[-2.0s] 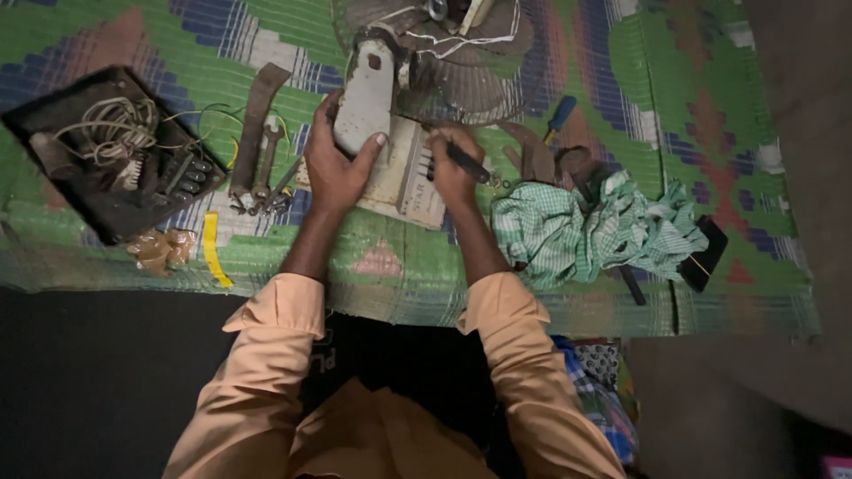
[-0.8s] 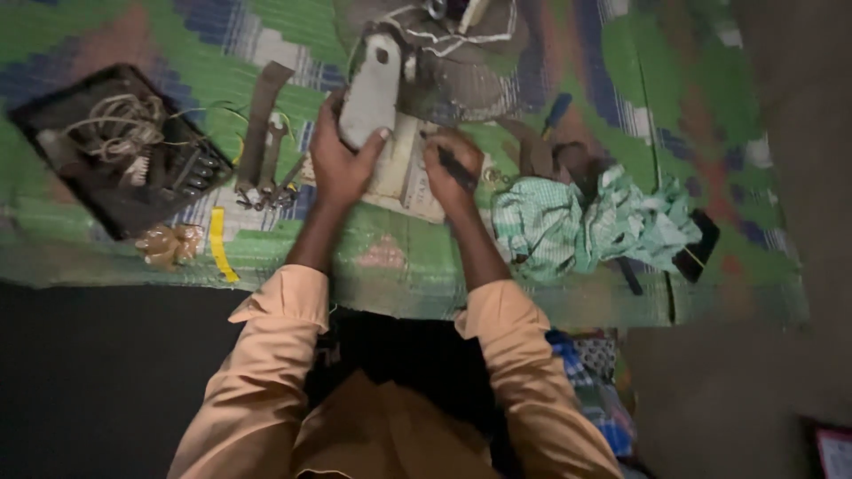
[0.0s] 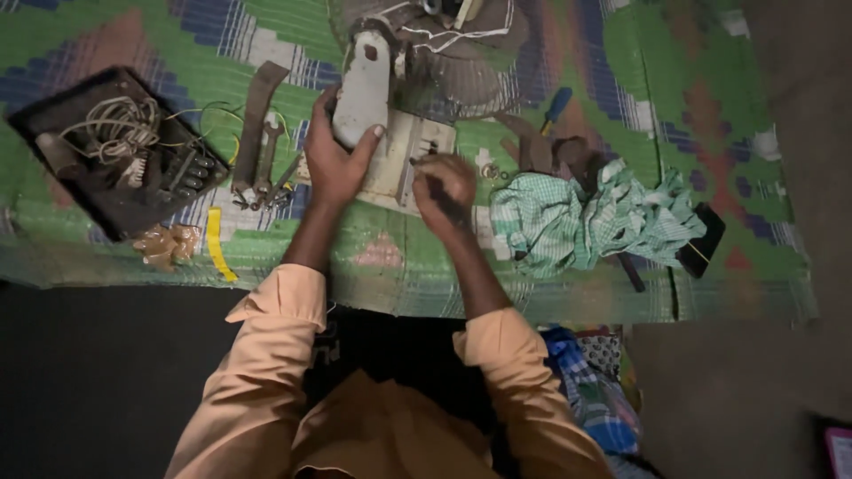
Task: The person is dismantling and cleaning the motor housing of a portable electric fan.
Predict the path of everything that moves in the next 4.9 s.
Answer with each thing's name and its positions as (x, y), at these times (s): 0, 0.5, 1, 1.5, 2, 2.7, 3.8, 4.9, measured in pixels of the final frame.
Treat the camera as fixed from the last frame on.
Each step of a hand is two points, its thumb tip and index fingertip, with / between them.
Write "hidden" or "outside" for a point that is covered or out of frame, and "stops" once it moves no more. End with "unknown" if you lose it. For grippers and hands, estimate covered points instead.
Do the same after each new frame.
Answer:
black-handled scraping tool: (441, 194) (450, 204) (452, 190) (446, 205) (428, 237) (481, 268) (433, 272) (429, 261)
right hand: (420, 173)/(421, 169) (423, 185)/(422, 181) (426, 185)/(424, 183) (423, 187)/(422, 184) (409, 206)/(407, 202) (448, 247)/(459, 250) (419, 248)/(423, 237) (417, 238)/(421, 227)

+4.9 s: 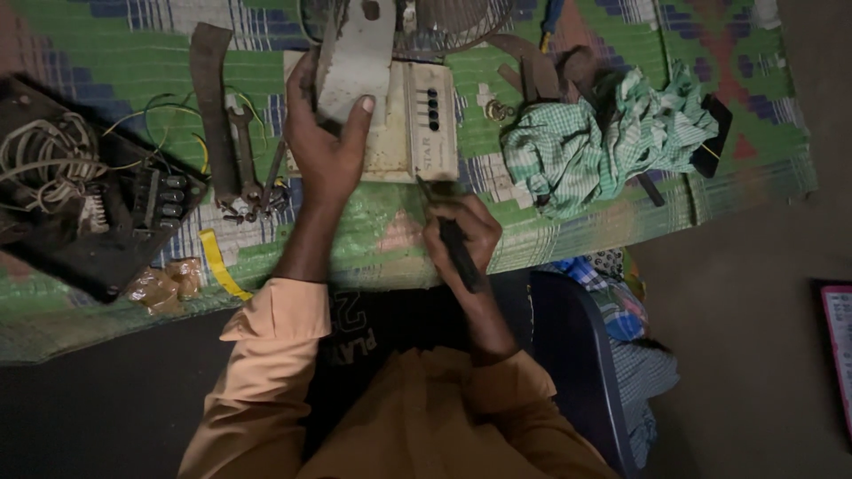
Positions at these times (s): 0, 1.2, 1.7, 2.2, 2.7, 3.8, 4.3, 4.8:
black-handled scraping tool: (450, 239) (502, 176) (493, 167) (499, 168) (498, 166) (485, 163) (467, 202) (445, 232)
right hand: (432, 215)/(436, 202) (471, 186)/(468, 181) (466, 178)/(460, 170) (464, 177)/(466, 172) (460, 175)/(463, 172) (450, 171)/(452, 166) (436, 193)/(442, 189) (427, 203)/(433, 205)

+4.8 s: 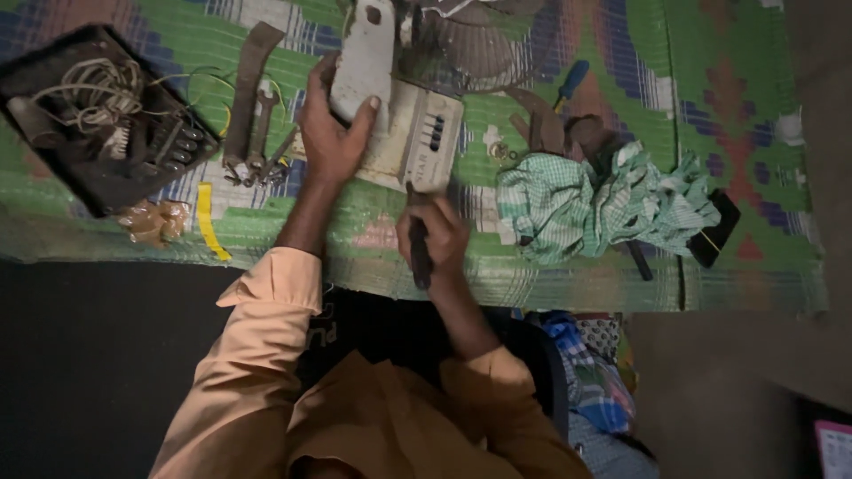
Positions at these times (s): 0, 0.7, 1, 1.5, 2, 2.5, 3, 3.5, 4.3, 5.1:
black-handled scraping tool: (418, 239) (416, 235) (415, 239) (414, 237) (421, 232) (423, 234) (423, 231) (419, 227) stops
right hand: (407, 210)/(411, 212) (407, 204)/(413, 202) (406, 212)/(410, 211) (407, 205)/(410, 203) (411, 203)/(414, 197) (412, 205)/(415, 204) (416, 203)/(418, 202) (407, 196)/(414, 195) (412, 188)/(412, 185) (411, 189)/(412, 193)

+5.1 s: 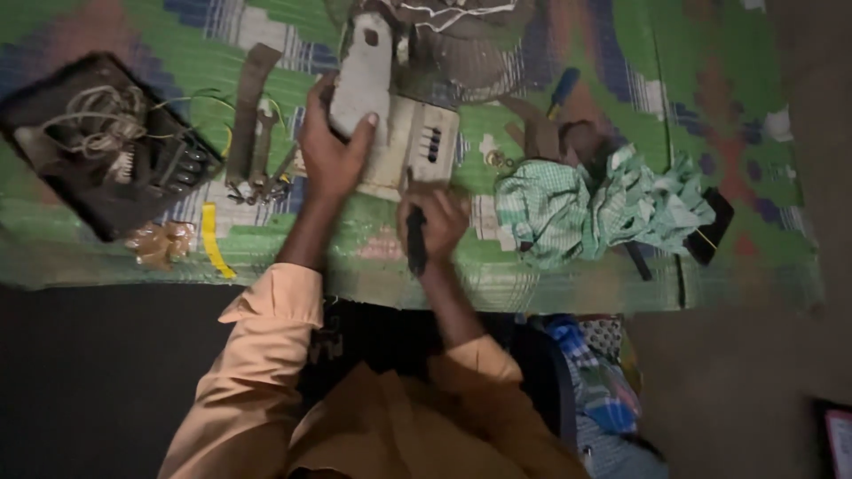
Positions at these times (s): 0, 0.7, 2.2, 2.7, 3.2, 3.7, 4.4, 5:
black-handled scraping tool: (414, 226) (418, 200) (419, 198) (453, 205) (441, 209) (424, 184) (431, 163) (428, 168)
right hand: (407, 196)/(408, 199) (409, 177)/(413, 171) (398, 177)/(414, 166) (437, 202)/(454, 190) (437, 221)/(443, 196) (418, 194)/(421, 180) (430, 171)/(434, 158) (419, 172)/(428, 161)

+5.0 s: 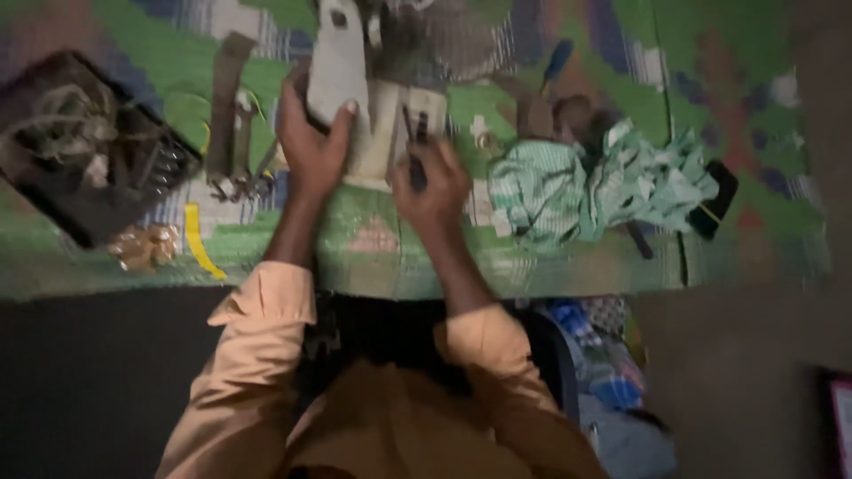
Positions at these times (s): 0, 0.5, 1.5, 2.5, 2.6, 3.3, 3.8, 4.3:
black-handled scraping tool: (414, 154) (419, 130) (425, 145) (429, 194) (430, 177) (419, 197) (419, 156) (422, 146)
right hand: (405, 159)/(414, 148) (414, 135)/(420, 123) (422, 144)/(425, 134) (430, 202)/(438, 196) (428, 183)/(436, 179) (415, 208)/(420, 198) (415, 167)/(421, 153) (420, 155)/(424, 143)

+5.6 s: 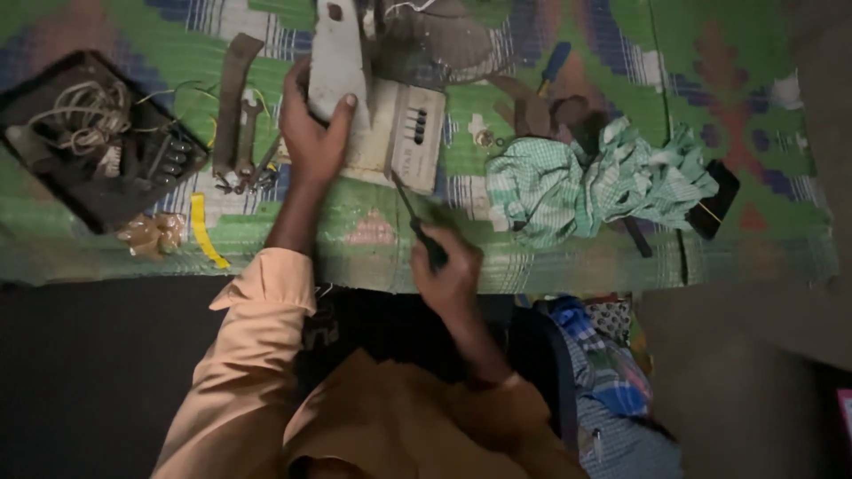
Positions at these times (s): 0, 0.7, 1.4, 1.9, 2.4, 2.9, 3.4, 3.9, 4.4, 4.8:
black-handled scraping tool: (421, 226) (465, 248) (338, 231) (309, 173) (321, 172) (323, 169) (330, 168) (324, 167) (325, 166) (334, 167)
green and white checked cloth: (599, 180) (599, 180) (599, 180) (604, 172) (589, 158) (562, 174) (577, 175) (560, 175) (572, 174) (568, 174)
left hand: (347, 99)/(310, 58) (421, 269)/(415, 266) (353, 186)/(328, 207) (328, 167)/(329, 181) (330, 169)/(325, 191) (328, 169)/(334, 173) (335, 170)/(336, 177) (333, 167)/(330, 179) (333, 168)/(338, 170) (340, 169)/(336, 177)
right hand: (419, 241)/(423, 230) (445, 256)/(445, 247) (556, 198)/(554, 193) (531, 250)/(524, 233) (696, 95)/(691, 105) (421, 88)/(415, 91) (401, 136)/(397, 111) (405, 195)/(394, 187) (399, 139)/(398, 136) (410, 93)/(407, 87)

